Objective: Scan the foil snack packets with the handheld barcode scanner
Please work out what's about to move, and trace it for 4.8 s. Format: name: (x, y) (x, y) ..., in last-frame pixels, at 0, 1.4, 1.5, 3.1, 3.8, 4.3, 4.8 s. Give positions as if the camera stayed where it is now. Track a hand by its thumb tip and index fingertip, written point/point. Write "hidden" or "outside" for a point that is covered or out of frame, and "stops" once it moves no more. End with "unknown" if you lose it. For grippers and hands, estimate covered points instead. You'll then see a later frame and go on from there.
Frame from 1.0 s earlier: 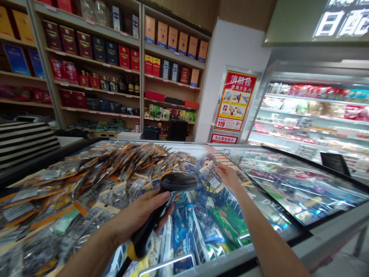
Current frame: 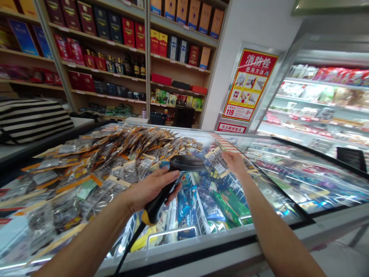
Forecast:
black and yellow barcode scanner: (172, 182) (167, 171) (167, 170) (171, 176) (161, 169) (157, 167) (161, 170)
tan-edged foil snack packet: hidden hidden hidden hidden hidden (193, 146) (209, 157)
left hand: (181, 172)/(182, 187) (174, 164)/(176, 178) (174, 164)/(175, 179) (177, 171)/(176, 188) (169, 161)/(167, 175) (167, 160)/(165, 173) (170, 162)/(169, 178)
right hand: (223, 154)/(220, 155) (221, 144)/(224, 148) (206, 142)/(210, 147) (225, 160)/(221, 153) unknown

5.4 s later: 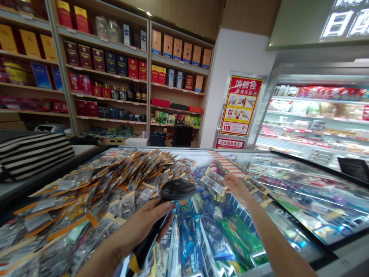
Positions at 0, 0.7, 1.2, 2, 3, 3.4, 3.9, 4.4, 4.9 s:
black and yellow barcode scanner: (164, 210) (159, 206) (157, 205) (163, 210) (152, 201) (157, 207) (158, 206) (152, 202) (150, 202)
tan-edged foil snack packet: hidden hidden (195, 182) (214, 183) hidden hidden hidden hidden hidden
tan-edged foil snack packet: hidden hidden hidden hidden (186, 176) (205, 179) (207, 180) (234, 181) hidden
left hand: (173, 202)/(171, 219) (167, 197)/(165, 212) (166, 197)/(165, 212) (170, 204)/(168, 222) (160, 191)/(159, 207) (165, 197)/(164, 213) (165, 198)/(166, 213) (160, 192)/(161, 212) (158, 192)/(158, 208)
right hand: (224, 182)/(225, 183) (225, 176)/(226, 179) (203, 178)/(202, 178) (223, 180)/(220, 179) (191, 171)/(190, 176) (214, 176)/(212, 177) (218, 176)/(216, 179) (241, 174)/(243, 173) (192, 169)/(195, 173)

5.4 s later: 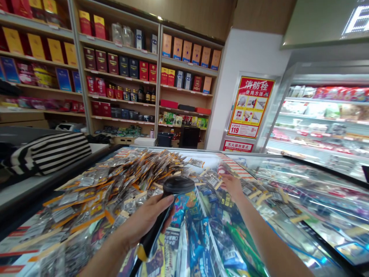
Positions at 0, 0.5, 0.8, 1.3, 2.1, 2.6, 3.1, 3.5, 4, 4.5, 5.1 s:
black and yellow barcode scanner: (167, 205) (170, 207) (171, 207) (168, 203) (167, 202) (169, 208) (173, 214) (174, 215) (164, 202) (163, 203) (171, 211)
tan-edged foil snack packet: (212, 178) (213, 182) (214, 183) (239, 184) hidden hidden hidden hidden hidden hidden hidden
orange-edged foil snack packet: (197, 163) (197, 163) (197, 163) (197, 163) (200, 167) (214, 181) (217, 181) (220, 182) (243, 181) hidden hidden
tan-edged foil snack packet: hidden hidden hidden hidden hidden hidden hidden hidden hidden (194, 180) (217, 180)
left hand: (175, 197)/(173, 213) (178, 200)/(176, 216) (178, 200)/(178, 215) (174, 195)/(173, 211) (173, 194)/(173, 211) (178, 200)/(177, 214) (181, 205)/(180, 222) (180, 207)/(178, 223) (171, 194)/(170, 207) (169, 195)/(170, 211) (177, 203)/(176, 219)
right hand: (222, 179)/(219, 176) (225, 178)/(223, 176) (226, 180)/(223, 178) (251, 182)/(250, 182) (211, 177)/(208, 178) (217, 183)/(219, 182) (221, 187)/(218, 183) (222, 187)/(220, 184) (246, 183)/(248, 179) (197, 179)/(203, 182) (226, 181)/(227, 178)

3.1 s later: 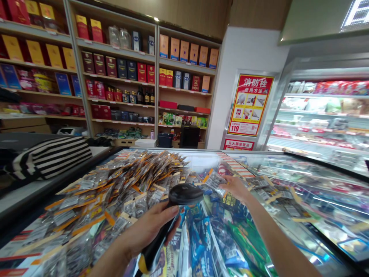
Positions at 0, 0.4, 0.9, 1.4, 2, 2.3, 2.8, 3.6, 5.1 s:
black and yellow barcode scanner: (171, 214) (172, 215) (163, 203) (162, 204) (169, 212) (169, 211) (162, 203) (159, 201) (158, 200)
orange-edged foil snack packet: (214, 181) (218, 182) (242, 179) hidden hidden hidden hidden hidden hidden
tan-edged foil snack packet: hidden hidden hidden (195, 179) (217, 179) (217, 179) (241, 179) hidden hidden
orange-edged foil snack packet: hidden hidden hidden hidden hidden hidden hidden (192, 184) (245, 181)
left hand: (180, 205)/(179, 222) (178, 207)/(177, 223) (169, 194)/(169, 208) (168, 195)/(169, 212) (175, 204)/(175, 219) (176, 203)/(175, 219) (169, 193)/(169, 210) (166, 193)/(167, 210) (165, 191)/(166, 209)
right hand: (220, 186)/(217, 182) (222, 186)/(220, 183) (246, 181)/(249, 177) (197, 179)/(204, 181) (225, 180)/(226, 177) (226, 180)/(226, 176) (246, 181)/(248, 180) (198, 181)/(198, 186) (252, 181)/(252, 180)

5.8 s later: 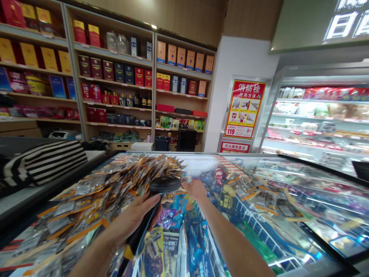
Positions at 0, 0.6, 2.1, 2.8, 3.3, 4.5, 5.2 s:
black and yellow barcode scanner: (153, 205) (164, 214) (167, 217) (166, 221) (165, 215) (163, 213) (162, 213)
tan-edged foil snack packet: (185, 181) (210, 184) (216, 182) (215, 184) (216, 184) (210, 181) (208, 181)
left hand: (161, 195)/(161, 215) (172, 205)/(170, 221) (172, 213)/(172, 222) (177, 220)/(169, 236) (174, 217)/(170, 226) (170, 207)/(167, 220) (169, 203)/(170, 217)
right hand: (184, 183)/(188, 191) (217, 180)/(215, 180) (223, 180)/(221, 180) (223, 181)/(221, 181) (222, 180)/(220, 179) (217, 183)/(216, 181) (215, 183)/(215, 181)

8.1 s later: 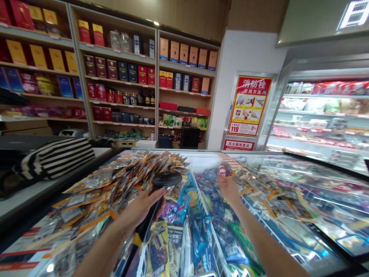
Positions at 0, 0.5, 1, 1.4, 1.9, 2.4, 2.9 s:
black and yellow barcode scanner: (157, 197) (159, 197) (170, 195) (168, 200) (164, 199) (156, 194) (155, 193)
tan-edged foil snack packet: hidden (176, 190) (214, 182) (211, 183) (217, 183) (231, 190) (231, 190)
left hand: (165, 189)/(164, 203) (167, 187)/(167, 195) (176, 188)/(177, 197) (176, 195)/(175, 204) (171, 192)/(171, 202) (165, 185)/(164, 196) (164, 185)/(166, 191)
right hand: (220, 179)/(219, 181) (183, 180)/(187, 178) (216, 176)/(215, 171) (215, 177)/(212, 171) (221, 177)/(220, 172) (191, 179)/(196, 181) (180, 180)/(185, 182)

